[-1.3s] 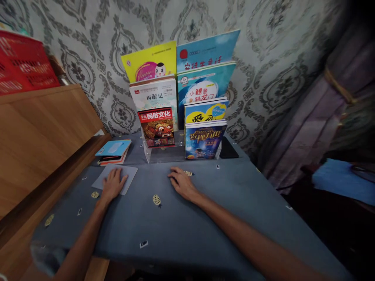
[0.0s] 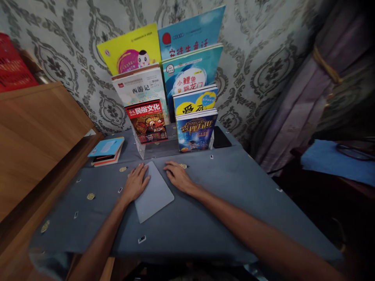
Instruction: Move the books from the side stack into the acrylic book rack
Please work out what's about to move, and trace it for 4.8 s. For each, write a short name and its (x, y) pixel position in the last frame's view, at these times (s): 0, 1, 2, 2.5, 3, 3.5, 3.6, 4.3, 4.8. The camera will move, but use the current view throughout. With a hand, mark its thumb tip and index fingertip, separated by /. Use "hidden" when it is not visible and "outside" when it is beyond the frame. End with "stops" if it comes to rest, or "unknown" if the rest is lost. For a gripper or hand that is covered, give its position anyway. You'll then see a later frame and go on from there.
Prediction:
gray notebook: (152, 193) (167, 192) (166, 192) (166, 189) (163, 182) (161, 176) stops
left hand: (148, 176)/(148, 167) (149, 170)/(152, 167) (177, 183)/(178, 171) (187, 215)/(186, 188) (180, 207)/(184, 189) (178, 199)/(181, 185) (178, 199)/(179, 180) (179, 199)/(180, 186) (148, 169)/(152, 163)
right hand: (167, 172)/(161, 170) (174, 172)/(168, 167) (180, 165)/(172, 161) (180, 165)/(172, 161) (180, 165)/(171, 161) (180, 166)/(171, 161) (180, 166)/(171, 161) (177, 167)/(170, 163) (176, 168)/(170, 164)

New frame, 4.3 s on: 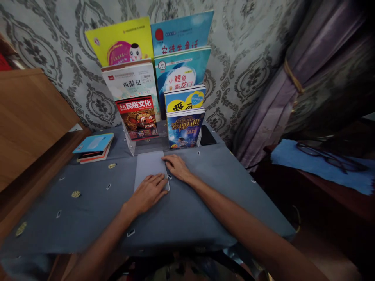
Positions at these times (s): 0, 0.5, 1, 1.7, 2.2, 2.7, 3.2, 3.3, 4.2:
left hand: (168, 192)/(169, 181) (139, 164)/(143, 159) (133, 183)/(139, 178) (156, 196)/(167, 192) (164, 177)/(171, 175) (161, 158)/(167, 155) (133, 165)/(139, 158) (133, 165)/(139, 158) (142, 172)/(147, 163)

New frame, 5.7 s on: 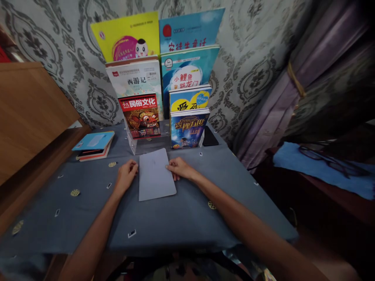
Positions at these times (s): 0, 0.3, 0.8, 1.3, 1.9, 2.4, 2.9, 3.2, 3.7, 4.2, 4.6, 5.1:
left hand: (138, 164)/(138, 167) (143, 168)/(143, 162) (141, 168)/(144, 162) (142, 168)/(144, 162) (161, 169)/(166, 163) (163, 191)/(176, 191) (137, 163)/(142, 155) (135, 164)/(141, 154) (136, 163)/(140, 155) (137, 164)/(141, 156) (137, 166)/(141, 157) (140, 164)/(138, 159)
right hand: (163, 167)/(169, 170) (166, 163)/(167, 166) (137, 167)/(135, 161) (164, 157)/(161, 153) (167, 157)/(162, 153) (167, 159)/(161, 153) (164, 162)/(158, 158) (146, 169)/(139, 166) (141, 195)/(131, 192) (155, 188)/(150, 182) (162, 182)/(158, 174) (163, 183)/(159, 173)

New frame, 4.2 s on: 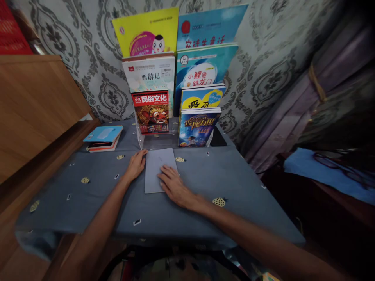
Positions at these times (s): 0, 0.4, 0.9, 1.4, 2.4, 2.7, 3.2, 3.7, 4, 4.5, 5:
gray notebook: (161, 170) (160, 171) (161, 170) (163, 170) (157, 187) (151, 167) (149, 159) (147, 136) (144, 105) (149, 107) (150, 110)
left hand: (144, 159)/(149, 151) (144, 160)/(149, 152) (148, 158)/(146, 153) (150, 159)/(150, 157) (149, 162)/(152, 166) (138, 163)/(142, 159) (142, 156)/(144, 155) (134, 134)/(135, 129) (123, 105)/(126, 108) (131, 105)/(133, 106) (132, 108)/(134, 107)
right hand: (162, 183)/(156, 177) (168, 178)/(165, 169) (169, 178)/(165, 168) (176, 166)/(174, 156) (172, 170)/(164, 174) (172, 168)/(164, 165) (170, 158)/(165, 156) (167, 135)/(162, 137) (173, 107)/(170, 107) (171, 109)/(169, 109) (168, 113)/(166, 110)

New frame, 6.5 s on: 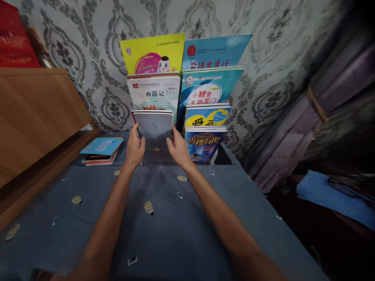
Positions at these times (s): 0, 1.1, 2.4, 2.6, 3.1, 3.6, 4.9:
left hand: (145, 137)/(140, 123) (135, 125)/(140, 129) (135, 122)/(138, 127) (135, 122)/(138, 128) (134, 125)/(138, 129) (134, 127)/(137, 131) (141, 130)/(139, 130)
right hand: (167, 138)/(169, 125) (166, 136)/(170, 123) (165, 140)/(169, 127) (166, 140)/(169, 127) (167, 142)/(169, 128) (170, 157)/(167, 142) (170, 174)/(163, 167)

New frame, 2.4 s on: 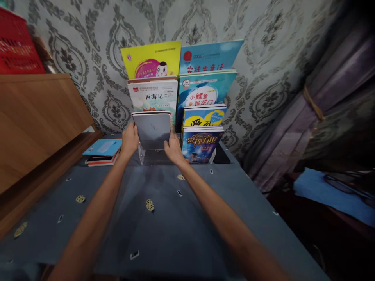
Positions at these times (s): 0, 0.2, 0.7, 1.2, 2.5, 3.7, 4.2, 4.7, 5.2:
light blue booklet: (104, 147) (104, 147) (104, 147) (104, 147) (104, 147) (104, 152) (106, 165) (118, 183) (125, 186)
left hand: (136, 124)/(139, 128) (135, 124)/(139, 129) (135, 126)/(139, 130) (135, 128)/(138, 132) (142, 131)/(139, 131) (115, 161)/(110, 158) (114, 178)/(112, 171) (126, 201)/(126, 193) (111, 184)/(109, 177)
right hand: (165, 141)/(169, 128) (165, 140)/(169, 128) (167, 142)/(169, 129) (170, 157)/(166, 142) (170, 174)/(164, 166) (169, 174)/(164, 170) (169, 175)/(163, 172) stops

